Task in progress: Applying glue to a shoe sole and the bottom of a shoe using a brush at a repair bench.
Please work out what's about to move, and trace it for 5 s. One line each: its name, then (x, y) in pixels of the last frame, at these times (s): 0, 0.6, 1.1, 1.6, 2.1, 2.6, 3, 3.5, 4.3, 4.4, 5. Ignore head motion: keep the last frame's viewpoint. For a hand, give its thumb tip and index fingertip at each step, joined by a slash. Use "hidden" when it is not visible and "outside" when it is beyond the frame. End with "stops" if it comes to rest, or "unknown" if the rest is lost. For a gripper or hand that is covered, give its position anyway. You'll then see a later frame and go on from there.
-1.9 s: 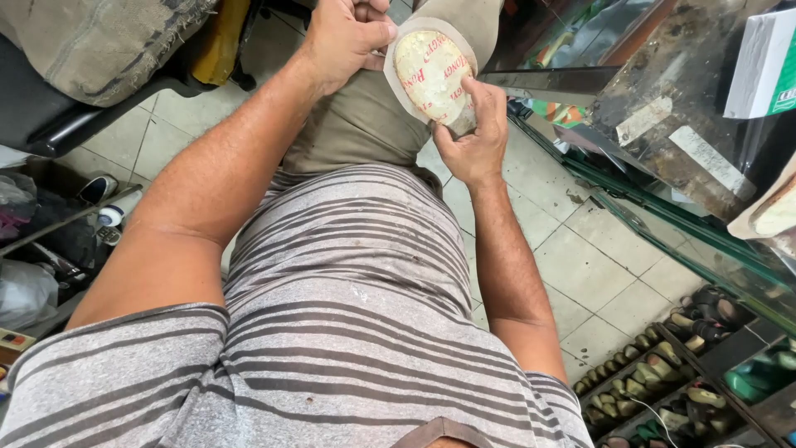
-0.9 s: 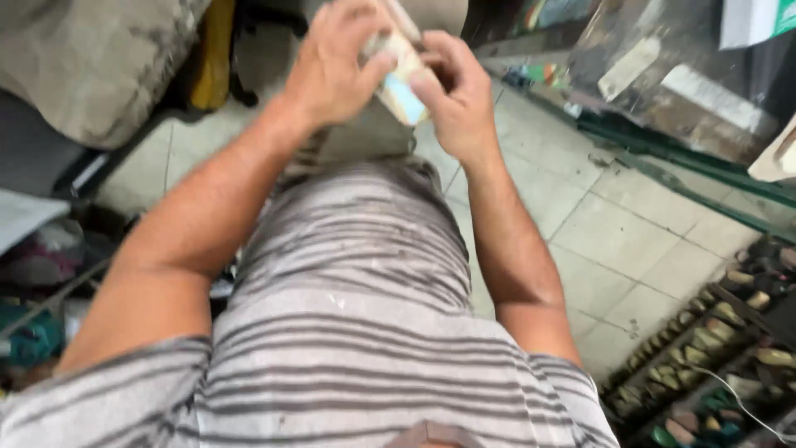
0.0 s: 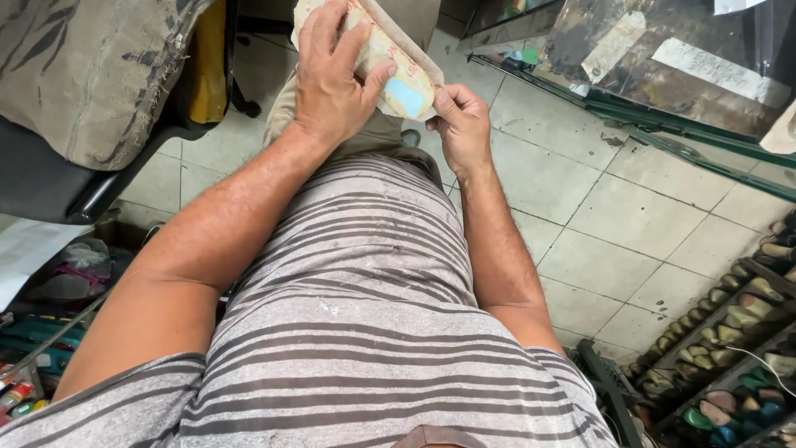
insole with white covering and red print: (377, 52) (373, 51) (362, 55) (307, 141) (343, 153) (345, 176) (376, 230) (489, 340) (632, 393) (667, 391) outside
left hand: (394, 60)/(366, 31) (392, 56)/(363, 27) (347, 58)/(350, 31) (317, 168)/(312, 150) (345, 177)/(345, 157) (335, 188)/(337, 173) (369, 236)/(372, 225) (457, 347)/(480, 319) (644, 401)/(676, 367) (708, 384)/(727, 369) outside
right hand: (439, 92)/(432, 99) (437, 93)/(431, 100) (401, 108)/(421, 107) (377, 190)/(371, 182) (380, 199)/(387, 208) (359, 226)/(367, 249) (375, 279)/(381, 306) (489, 339)/(523, 341) (678, 382)/(680, 384) (715, 389)/(728, 389) outside

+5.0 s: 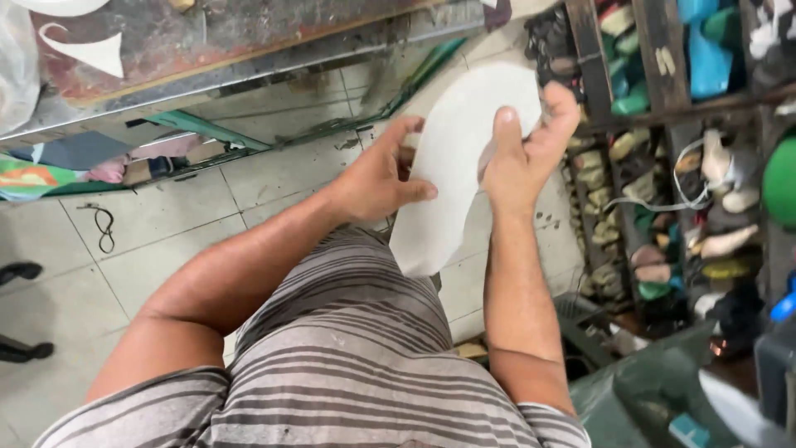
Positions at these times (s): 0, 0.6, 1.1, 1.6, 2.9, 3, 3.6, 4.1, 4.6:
insole with white covering and red print: (454, 162) outside outside outside outside outside outside outside outside
left hand: (436, 189)/(433, 133) outside outside (462, 66)/outside outside outside outside outside outside
right hand: (513, 114)/(547, 93) outside outside outside outside outside outside outside outside

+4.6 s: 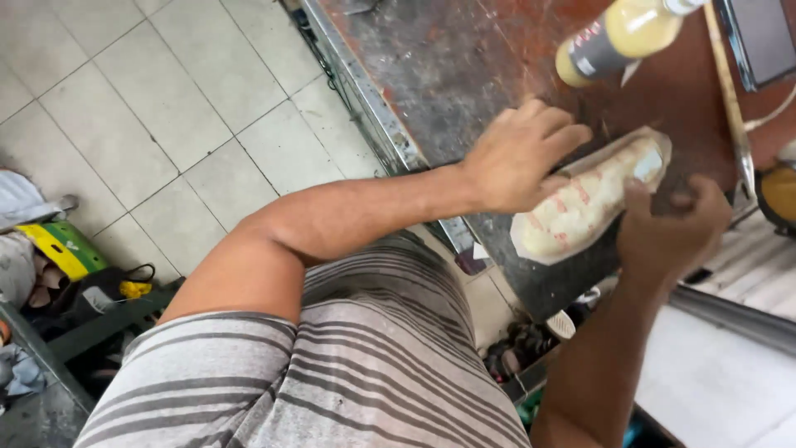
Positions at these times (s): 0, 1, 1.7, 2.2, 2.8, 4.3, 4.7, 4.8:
insole with white covering and red print: (591, 195) (583, 202) (583, 202) (583, 202) (602, 210) (571, 216) stops
long wooden glue brush: (725, 81) (713, 126) (725, 2) outside outside hidden outside outside
bottle of yellow glue: (618, 36) (618, 36) (637, 46) (627, 64) (614, 88) (622, 62) stops
white bottle cap: hidden hidden outside (660, 54) (646, 105) stops
left hand: (565, 176)/(586, 133) (425, 108)/(419, 95) (641, 88)/(628, 18) unknown
right hand: (637, 186)/(689, 181) (719, 168)/(712, 146) (682, 31)/outside (724, 128)/(743, 125) outside unknown

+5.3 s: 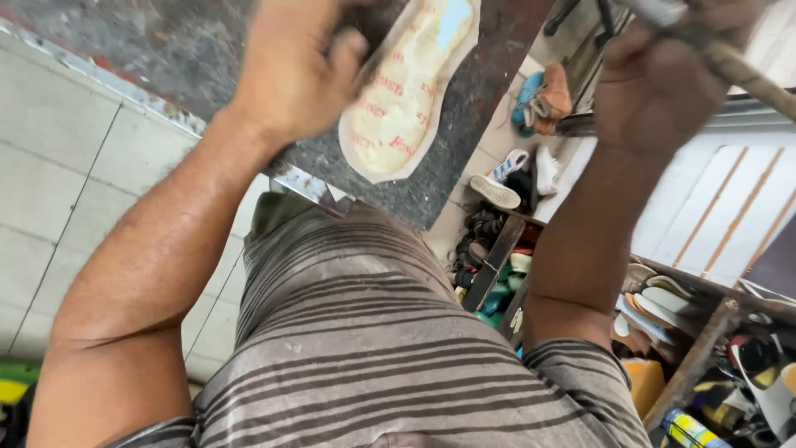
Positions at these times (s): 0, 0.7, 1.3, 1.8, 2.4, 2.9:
insole with white covering and red print: (410, 77) (423, 69) (424, 67) (421, 66) (424, 65) (425, 77)
long wooden glue brush: (740, 72) outside (631, 73) outside outside (573, 102)
left hand: (346, 36)/(350, 47) (421, 94)/(425, 58) (421, 91)/(425, 61) (414, 91)/(415, 70) stops
right hand: (653, 36)/(678, 33) outside (517, 41)/(534, 41) outside outside (486, 85)/(500, 94)

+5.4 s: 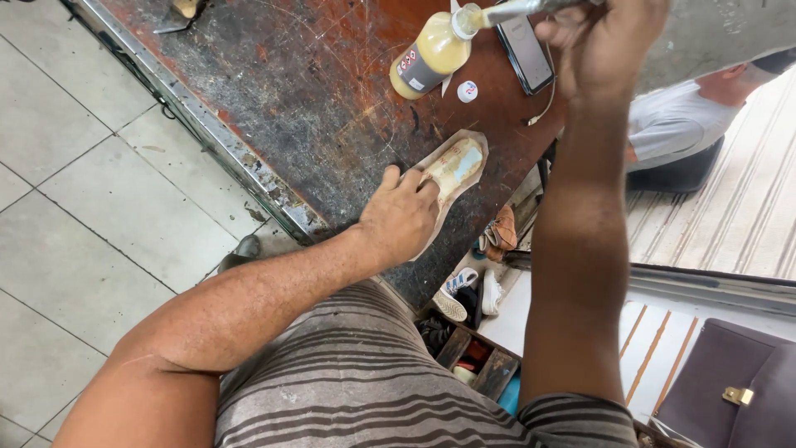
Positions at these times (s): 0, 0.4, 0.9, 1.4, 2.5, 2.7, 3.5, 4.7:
insole with white covering and red print: (435, 187) (437, 194) (426, 213) (428, 211) (414, 224) (417, 224) (433, 202) (433, 183)
long wooden glue brush: hidden hidden (535, 290) (505, 240) (416, 411) (397, 408) (551, 285) hidden
left hand: (430, 215)/(424, 206) (414, 214)/(416, 208) (406, 222)/(404, 208) (409, 216)/(402, 209) (409, 228)/(386, 219) (407, 224)/(388, 206) (410, 221)/(412, 204) (435, 223)/(420, 211)

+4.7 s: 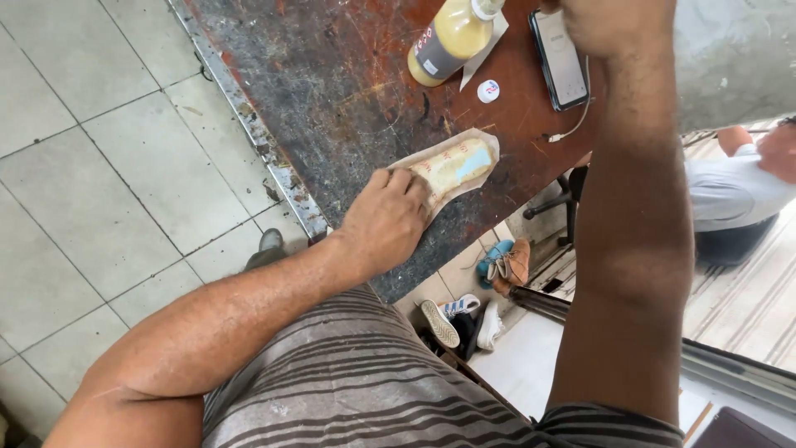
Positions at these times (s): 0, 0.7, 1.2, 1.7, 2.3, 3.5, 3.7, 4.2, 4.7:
long wooden glue brush: hidden outside (630, 157) (619, 156) (632, 180) (587, 248) (620, 238) (630, 201) (628, 219)
left hand: (422, 221)/(411, 208) (427, 249)/(425, 196) (437, 259)/(434, 197) (441, 259)/(437, 195) (441, 261)/(435, 195) (438, 262)/(432, 189) (437, 266)/(430, 196) stops

